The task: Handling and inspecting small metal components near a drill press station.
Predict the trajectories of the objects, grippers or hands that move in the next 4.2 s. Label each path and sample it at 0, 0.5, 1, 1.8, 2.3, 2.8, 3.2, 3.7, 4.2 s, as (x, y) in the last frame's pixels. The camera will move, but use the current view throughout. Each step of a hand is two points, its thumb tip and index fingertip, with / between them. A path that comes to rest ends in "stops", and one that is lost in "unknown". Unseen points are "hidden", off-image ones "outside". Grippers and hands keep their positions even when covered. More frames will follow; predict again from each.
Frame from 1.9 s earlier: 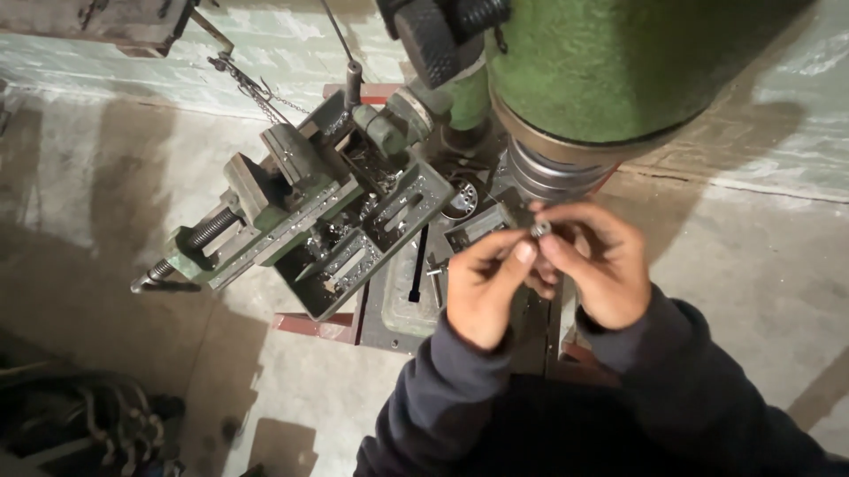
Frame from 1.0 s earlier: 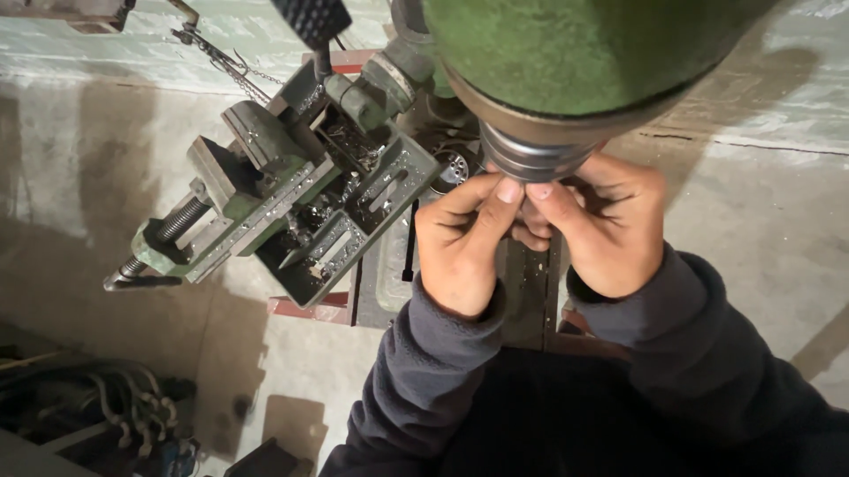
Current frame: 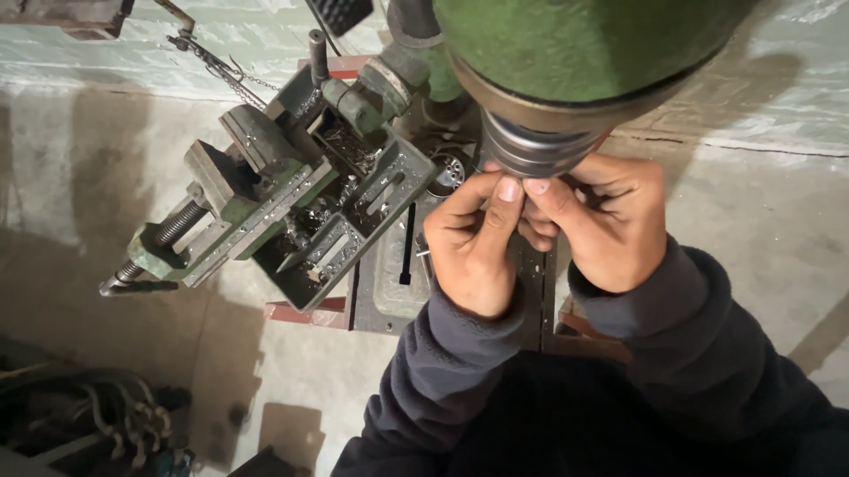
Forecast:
small rectangular metal tray: (458, 210) (458, 210) (458, 210) (458, 210) (458, 210) (475, 211) (477, 229) (478, 284) (492, 309)
small metal bushing: hidden hidden hidden (532, 247) (562, 253) (540, 245) (517, 228) (503, 236) (526, 253)
bunch of small metal parts: hidden hidden hidden (461, 217) (461, 217) (476, 219) (482, 235) (481, 291) (497, 314)
left hand: (506, 185)/(534, 187) (510, 184)/(539, 192) (508, 185)/(535, 190) (514, 255)/(530, 250) (476, 271)/(484, 278) (471, 243)/(437, 202) (475, 262)/(449, 228) (483, 308)/(453, 278) (472, 323)/(475, 299)
right hand: (534, 180)/(509, 165) (536, 180)/(510, 163) (535, 179)/(511, 163) (537, 246)/(523, 222) (568, 263)/(565, 244) (552, 245)/(544, 239) (525, 226)/(523, 217) (510, 240)/(504, 225) (545, 247)/(525, 251)

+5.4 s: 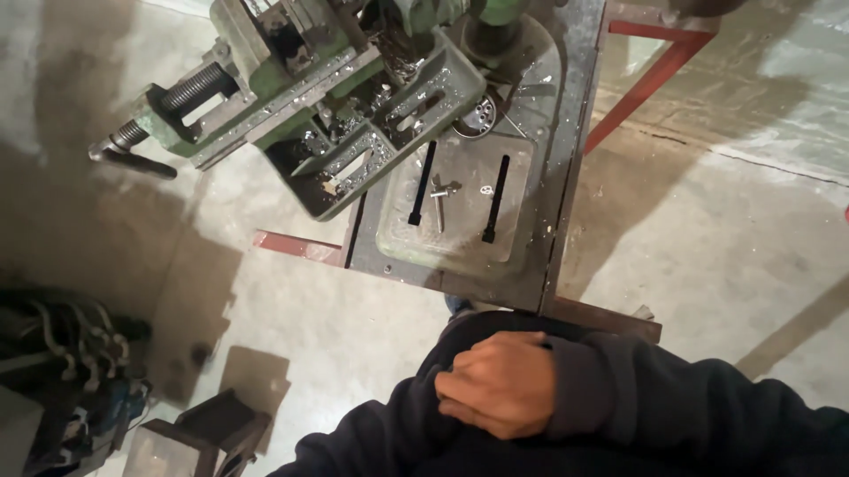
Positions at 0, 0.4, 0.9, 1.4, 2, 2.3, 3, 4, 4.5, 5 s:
small rectangular metal tray: hidden hidden (615, 326) (534, 250) (487, 197) (480, 201) stops
small metal bushing: hidden hidden hidden (575, 172) (506, 184) (477, 190) stops
right hand: (450, 418)/(461, 401) (453, 428)/(463, 407) (710, 223)/(671, 269) (592, 163)/(567, 180) (478, 198)/(482, 184) (511, 208)/(507, 200) (530, 289)/(528, 269) (611, 134)/(599, 100) (610, 133)/(602, 124) (620, 111)/(594, 92)

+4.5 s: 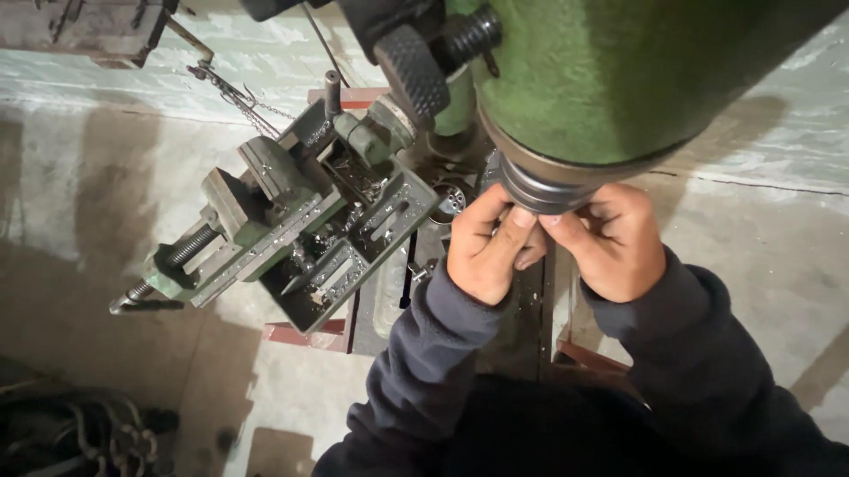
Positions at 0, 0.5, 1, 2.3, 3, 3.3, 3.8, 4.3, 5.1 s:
small metal bushing: hidden (530, 207) (522, 197) (514, 203) (569, 336) (575, 378) (593, 424) (587, 356) (523, 193)
bunch of small metal parts: hidden hidden hidden hidden (512, 364) (514, 399) (521, 427) (509, 377) hidden
left hand: (527, 210)/(543, 205) (522, 207)/(548, 206) (521, 208)/(533, 177) (519, 217)/(506, 188) (561, 340)/(558, 309) (573, 378)/(575, 340) (594, 425)/(590, 393) (568, 369)/(564, 348) (507, 203)/(523, 209)
right hand: (549, 214)/(543, 204) (544, 205)/(521, 188) (538, 197)/(506, 181) (531, 195)/(484, 178) (584, 332)/(562, 302) (594, 379)/(578, 386) (616, 459)/(632, 456) (589, 368)/(590, 346) (531, 209)/(521, 187)

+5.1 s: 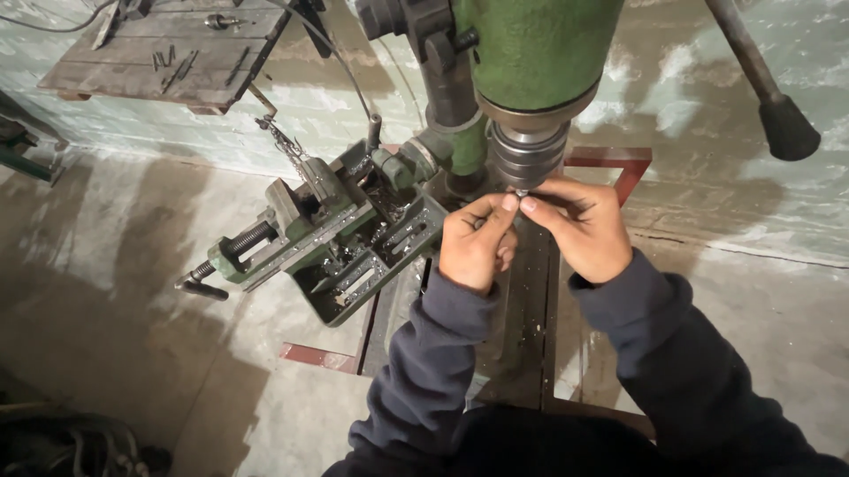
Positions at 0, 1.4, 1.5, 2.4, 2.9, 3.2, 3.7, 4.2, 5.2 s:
small metal bushing: (521, 193) (518, 198) (519, 198) (517, 196) (523, 206) (538, 296) (483, 270) hidden hidden
bunch of small metal parts: hidden hidden hidden hidden hidden (491, 325) (457, 384) (487, 377) hidden
left hand: (508, 199)/(522, 208) (506, 200)/(520, 209) (507, 202)/(518, 213) (505, 201)/(517, 213) (508, 216)/(525, 230) (525, 300)/(541, 303) (452, 344)/(472, 351) (476, 349)/(493, 353) (512, 269)/(531, 265)
right hand: (527, 206)/(520, 190) (527, 204)/(518, 192) (525, 206)/(517, 194) (525, 204)/(515, 192) (535, 216)/(523, 201) (544, 297)/(531, 271) (486, 279)/(491, 262) (490, 378)/(489, 360) (533, 268)/(535, 252)

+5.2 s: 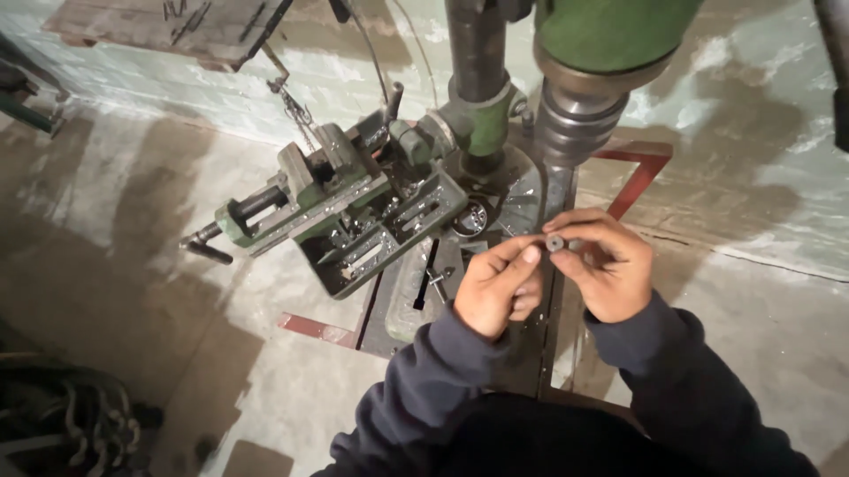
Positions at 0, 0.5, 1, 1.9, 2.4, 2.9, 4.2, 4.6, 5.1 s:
small metal bushing: (554, 242) (545, 177) (549, 177) (553, 178) (552, 177) (553, 174) (551, 191) (550, 182) (545, 179)
left hand: (528, 250)/(548, 248) (534, 184)/(547, 194) (538, 180)/(551, 197) (540, 180)/(558, 197) (540, 178)/(555, 200) (540, 179)/(555, 205) (543, 201)/(555, 196) (549, 194)/(550, 183) (542, 190)/(542, 176)
right hand: (551, 251)/(555, 235) (551, 188)/(548, 171) (556, 184)/(552, 166) (560, 183)/(551, 167) (559, 182)/(551, 162) (560, 181)/(554, 160) (553, 203)/(562, 176) (559, 190)/(569, 171) (552, 188)/(562, 172)

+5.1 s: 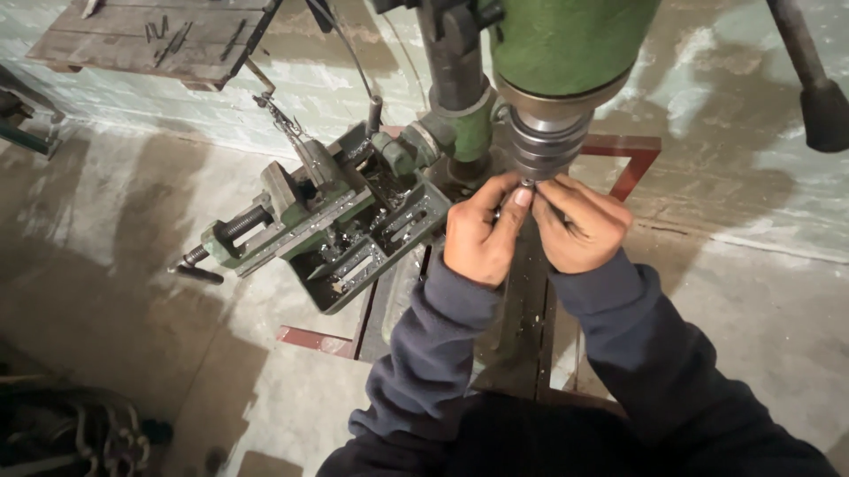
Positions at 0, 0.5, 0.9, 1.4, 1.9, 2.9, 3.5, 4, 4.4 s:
small metal bushing: (528, 184) (534, 194) (536, 192) (539, 186) (537, 187) (525, 188) (523, 186) (537, 202) (551, 320)
left hand: (524, 196)/(525, 182) (529, 205)/(533, 195) (526, 203)/(535, 204) (530, 190)/(536, 199) (527, 191)/(535, 210) (525, 193)/(536, 200) (522, 195)/(530, 191) (522, 215)/(531, 222) (541, 328)/(549, 328)
right hand: (535, 193)/(544, 178) (548, 207)/(540, 183) (543, 206)/(533, 181) (546, 193)/(532, 174) (546, 197)/(531, 178) (539, 184)/(517, 181) (535, 190)/(508, 181) (544, 209)/(519, 201) (557, 330)/(537, 309)

